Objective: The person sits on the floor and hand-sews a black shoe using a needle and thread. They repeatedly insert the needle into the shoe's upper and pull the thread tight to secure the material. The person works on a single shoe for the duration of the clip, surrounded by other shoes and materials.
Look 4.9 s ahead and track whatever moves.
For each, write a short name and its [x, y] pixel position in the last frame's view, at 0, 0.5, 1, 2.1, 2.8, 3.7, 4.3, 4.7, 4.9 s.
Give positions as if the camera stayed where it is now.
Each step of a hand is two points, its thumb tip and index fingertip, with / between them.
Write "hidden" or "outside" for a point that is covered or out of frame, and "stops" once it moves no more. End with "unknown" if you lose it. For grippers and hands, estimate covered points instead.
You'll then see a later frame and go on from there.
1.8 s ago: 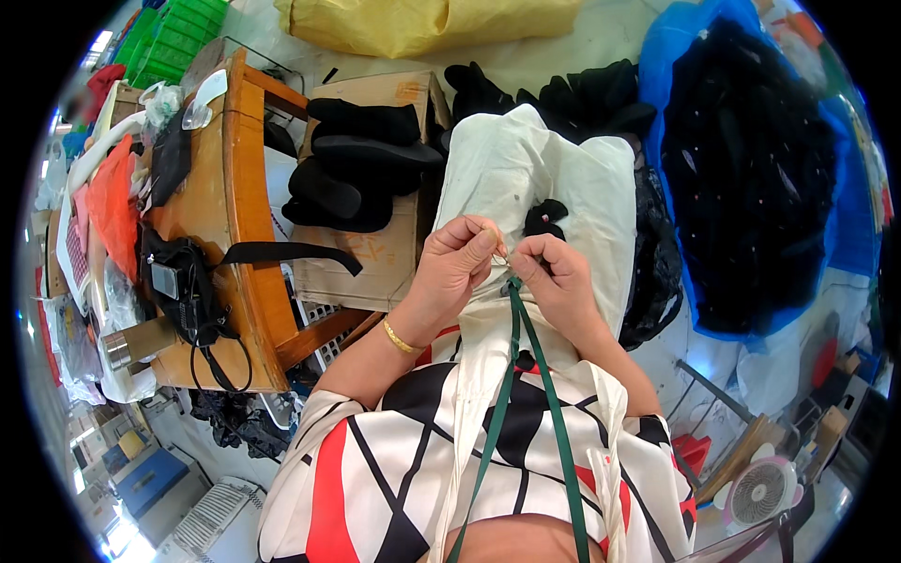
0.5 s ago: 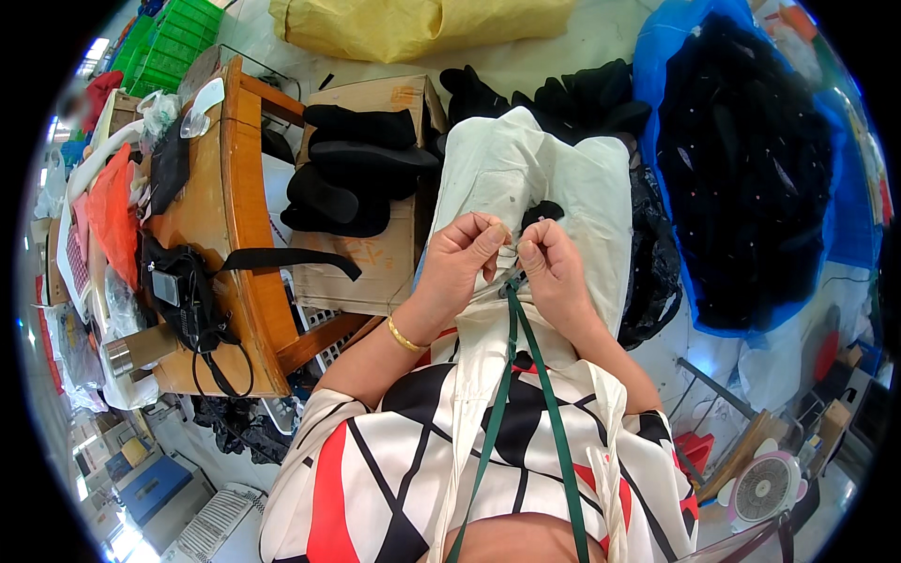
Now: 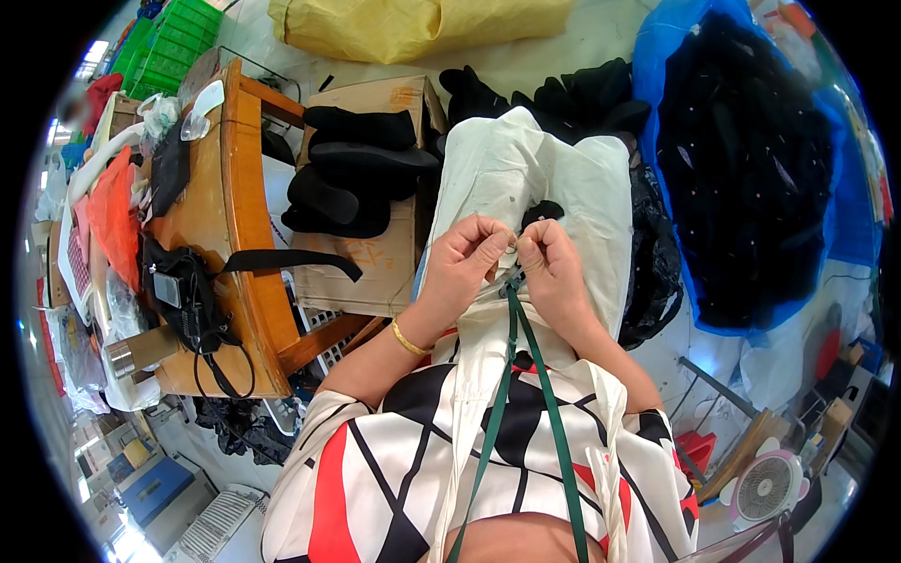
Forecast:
left hand: [506, 239]/[508, 239] [502, 232]/[505, 242] [499, 230]/[504, 235] [503, 230]/[506, 245] [501, 228]/[500, 243] [497, 223]/[500, 240] [501, 233]/[513, 248] stops
right hand: [518, 241]/[525, 248] [517, 238]/[515, 252] [513, 243]/[513, 247] [518, 240]/[506, 254] [517, 243]/[517, 247] [513, 245]/[508, 243] [525, 253]/[518, 255] [535, 238]/[522, 244] [524, 243]/[516, 249]

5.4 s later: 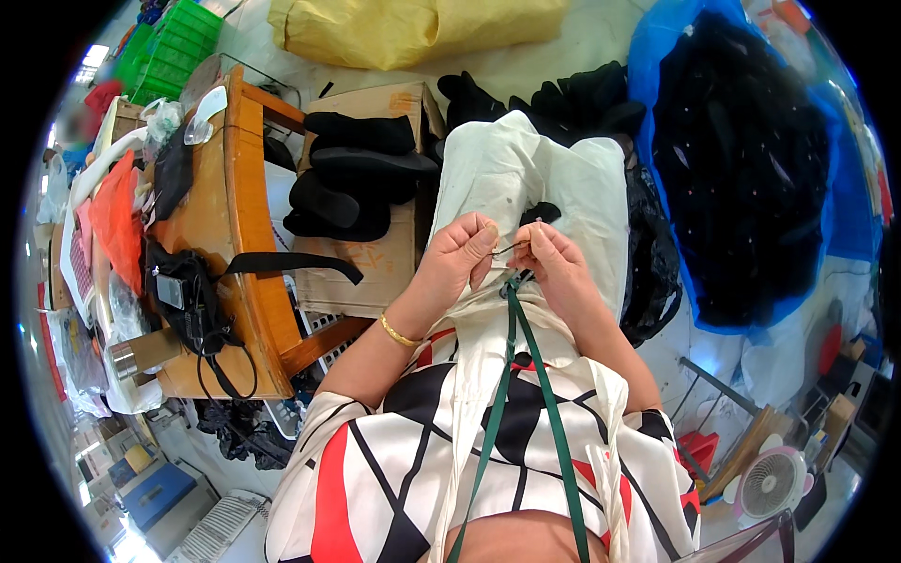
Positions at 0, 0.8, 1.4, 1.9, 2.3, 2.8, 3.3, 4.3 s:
sewing needle with black thread: [508, 248] [480, 280] [572, 219] [472, 230] [457, 199] [418, 217] [408, 207] [397, 236]
left hand: [491, 225]/[496, 242] [443, 207]/[448, 217] [552, 199]/[547, 215] [410, 124]/[423, 156] [418, 174]/[427, 178] [425, 205]/[433, 211] [386, 187]/[395, 196] [392, 235]/[388, 243]
right hand: [529, 234]/[518, 242] [515, 301]/[515, 297] [649, 276]/[652, 255] [519, 265]/[508, 266] [506, 206]/[495, 198] [428, 228]/[437, 236] [435, 214]/[437, 207] [415, 215]/[415, 221]

